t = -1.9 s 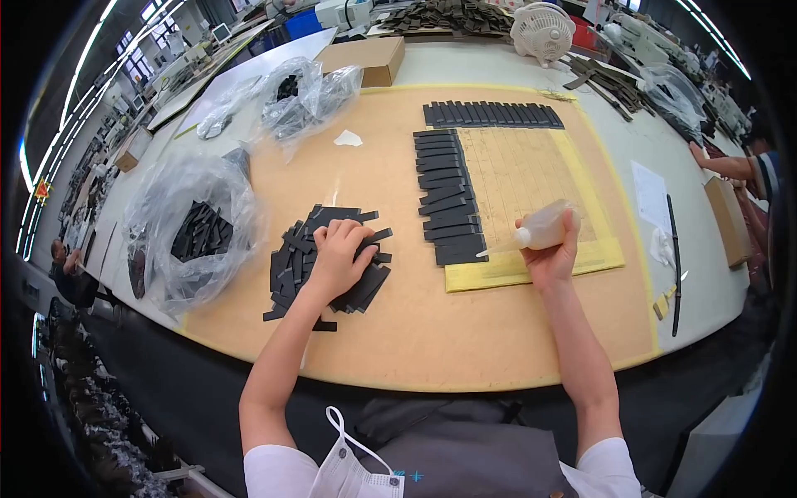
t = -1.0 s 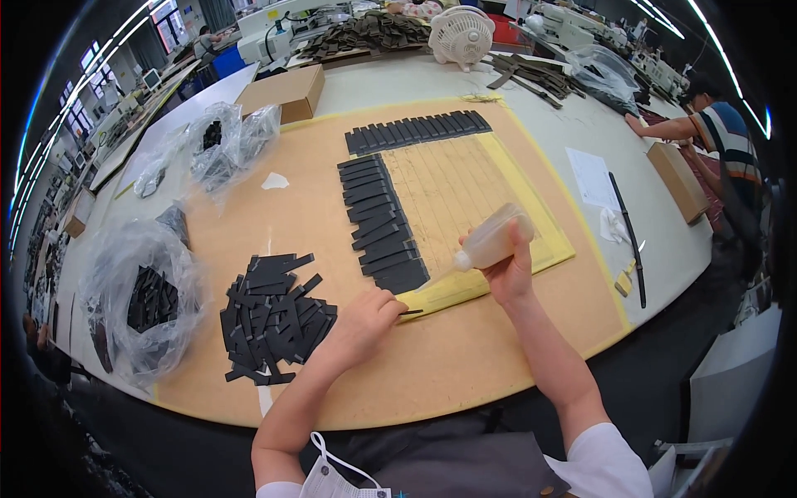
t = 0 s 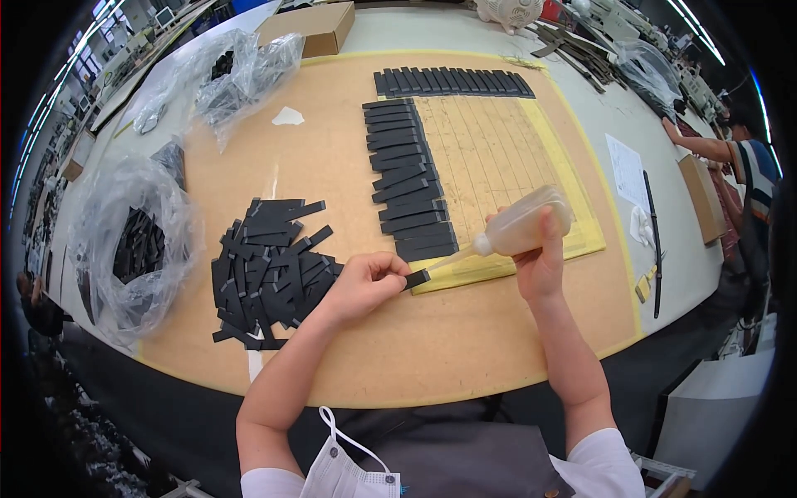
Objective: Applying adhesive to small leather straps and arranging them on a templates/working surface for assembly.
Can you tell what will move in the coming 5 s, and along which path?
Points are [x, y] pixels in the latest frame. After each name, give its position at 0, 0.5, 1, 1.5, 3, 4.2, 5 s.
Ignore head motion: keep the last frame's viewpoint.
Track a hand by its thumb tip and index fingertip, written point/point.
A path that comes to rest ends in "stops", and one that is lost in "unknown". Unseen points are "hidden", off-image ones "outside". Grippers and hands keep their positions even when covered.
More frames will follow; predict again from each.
right hand: [555, 211]/[527, 198] [546, 211]/[523, 199] [550, 211]/[526, 199] [548, 209]/[521, 202] [547, 207]/[518, 203] [572, 207]/[538, 198] [552, 213]/[524, 203]

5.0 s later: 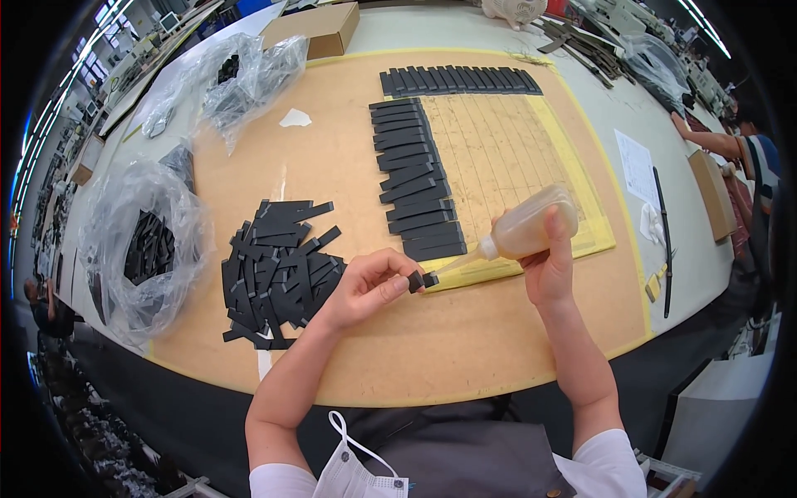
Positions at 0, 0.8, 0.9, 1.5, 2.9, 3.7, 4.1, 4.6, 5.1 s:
translucent glue squeeze bottle: [532, 224] [531, 231] [531, 231] [536, 223] [567, 207] [564, 208] [562, 208] [559, 208] [548, 210]
small black leather strap: [421, 281] [421, 282] [421, 282] [416, 276] [447, 266] [448, 265] [446, 265] [445, 264] [438, 257]
left hand: [408, 282]/[414, 280] [406, 284]/[414, 280] [406, 285]/[414, 281] [400, 280]/[406, 277] [451, 267]/[449, 260] [450, 273]/[449, 265] [441, 273]/[438, 266] [444, 275]/[439, 269] [448, 295]/[442, 297]
right hand: [558, 212]/[531, 201] [559, 215]/[530, 204] [558, 216]/[529, 204] [570, 203]/[534, 197] [607, 194]/[564, 186] [605, 194]/[563, 185] [601, 193]/[559, 185] [598, 194]/[554, 186] [585, 196]/[546, 190]

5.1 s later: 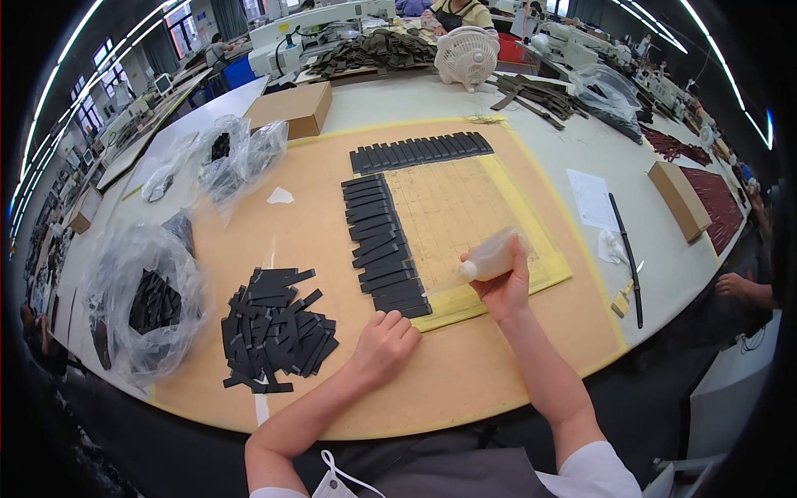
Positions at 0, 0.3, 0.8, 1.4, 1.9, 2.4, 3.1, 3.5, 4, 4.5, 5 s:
translucent glue squeeze bottle: [493, 255] [484, 252] [491, 251] [486, 254] [484, 253] [481, 262] [480, 268] stops
small black leather strap: [299, 278] [299, 278] [300, 277] [309, 275] [404, 350] [397, 348] [390, 331] stops
left hand: [416, 339]/[409, 340] [410, 328]/[402, 331] [303, 288]/[298, 280] [306, 284]/[306, 271] [392, 353]/[400, 346] [396, 353]/[397, 346] [384, 334]/[389, 330] stops
right hand: [522, 236]/[492, 238] [509, 232]/[484, 236] [516, 233]/[490, 235] [510, 235]/[483, 238] [509, 233]/[483, 237] [506, 243]/[479, 242] [497, 251]/[481, 248] stops

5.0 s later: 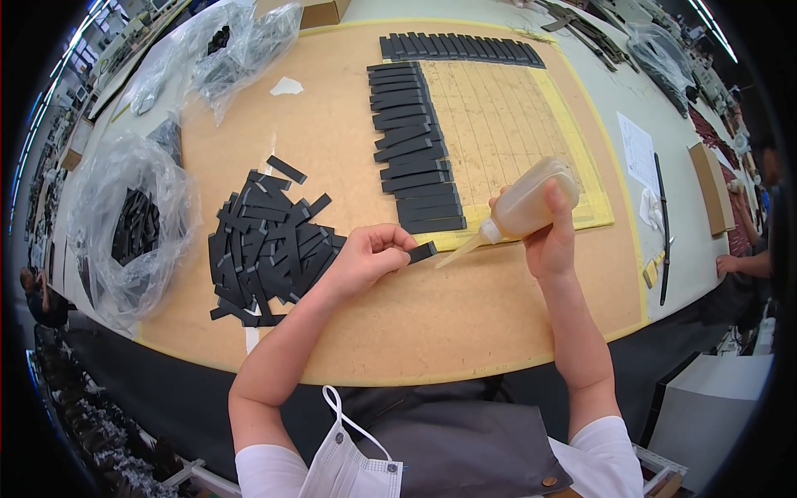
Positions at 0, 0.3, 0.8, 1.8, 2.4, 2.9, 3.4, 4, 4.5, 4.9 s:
translucent glue squeeze bottle: [532, 202] [545, 193] [539, 197] [536, 202] [566, 183] [565, 183] [560, 186] [556, 188] [547, 189] [543, 191]
small black leather strap: [416, 254] [413, 250] [420, 259] [420, 261] [438, 239] [444, 238] [433, 238] stops
small black leather strap: [318, 207] [318, 207] [318, 207] [318, 207] [318, 207] [318, 207] [318, 207] [361, 236] [413, 309] [423, 285]
left hand: [404, 257]/[410, 252] [408, 254]/[412, 249] [405, 262]/[410, 260] [404, 265]/[410, 262] [431, 240]/[430, 233] [441, 245]/[434, 241] [389, 214]/[382, 210] [366, 234]/[361, 229] [403, 312]/[398, 299] [413, 296]/[414, 282]
right hand: [559, 183]/[532, 173] [582, 175]/[539, 168] [573, 183]/[539, 171] [563, 183]/[535, 172] [605, 170]/[562, 162] [605, 170]/[561, 160] [600, 171]/[558, 162] [595, 170]/[550, 164] [587, 171]/[542, 164] [581, 176]/[542, 164]

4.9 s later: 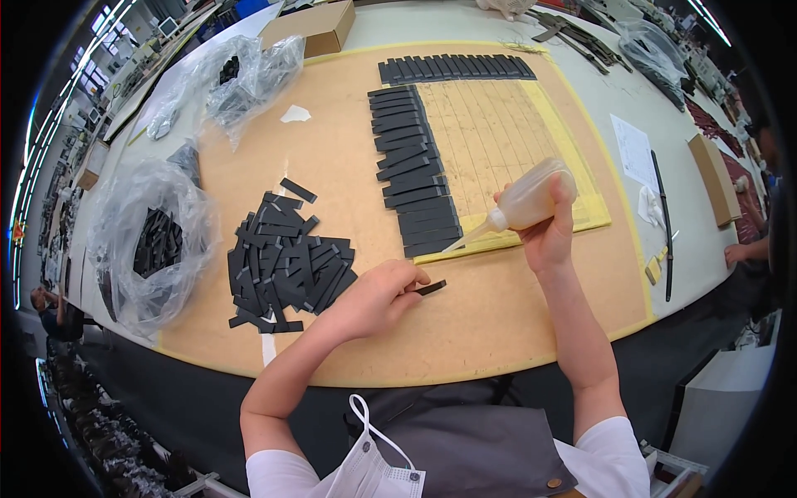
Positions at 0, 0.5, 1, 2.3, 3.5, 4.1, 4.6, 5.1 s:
translucent glue squeeze bottle: [533, 197] [522, 203] [519, 206] [524, 202] [538, 200] [535, 198] [521, 205] [518, 207]
small black leather strap: [426, 290] [417, 271] [417, 272] hidden [408, 263] [403, 279] [415, 276] [416, 277]
left hand: [417, 301]/[418, 288] [409, 273]/[414, 271] [409, 274]/[415, 273] unknown
right hand: [565, 178]/[532, 172] [543, 186]/[520, 180] [537, 190]/[519, 181] [543, 187]/[524, 180] [571, 178]/[533, 175] [562, 178]/[532, 177] [541, 188]/[520, 182] [540, 188]/[519, 184]

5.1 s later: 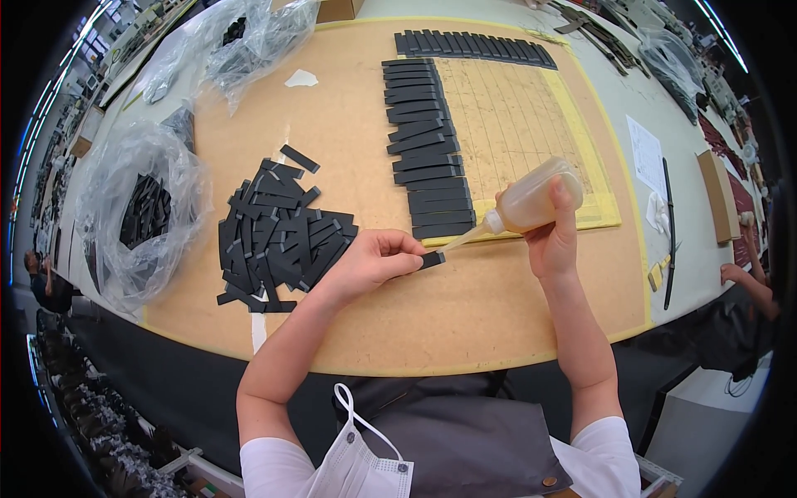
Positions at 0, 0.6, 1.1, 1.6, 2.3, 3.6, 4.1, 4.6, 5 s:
translucent glue squeeze bottle: [537, 197] [539, 198] [539, 197] [556, 193] [570, 185] [556, 192] [537, 198] stops
small black leather strap: [425, 261] [424, 260] [424, 261] [417, 233] [432, 175] [431, 187] stops
small black leather strap: [299, 158] [299, 158] [299, 158] [299, 158] [299, 158] [426, 254] stops
left hand: [418, 262]/[422, 258] [417, 263]/[422, 258] [417, 262]/[422, 258] [411, 236]/[414, 229] [434, 183]/[431, 178] [419, 261]/[423, 251] [418, 259]/[423, 259] stops
right hand: [564, 181]/[538, 173] [564, 183]/[540, 171] [562, 184]/[539, 173] [593, 172]/[548, 168] [612, 169]/[566, 161] [593, 178]/[553, 167] [564, 183]/[540, 174] [556, 188]/[535, 176] [564, 185]/[541, 174]

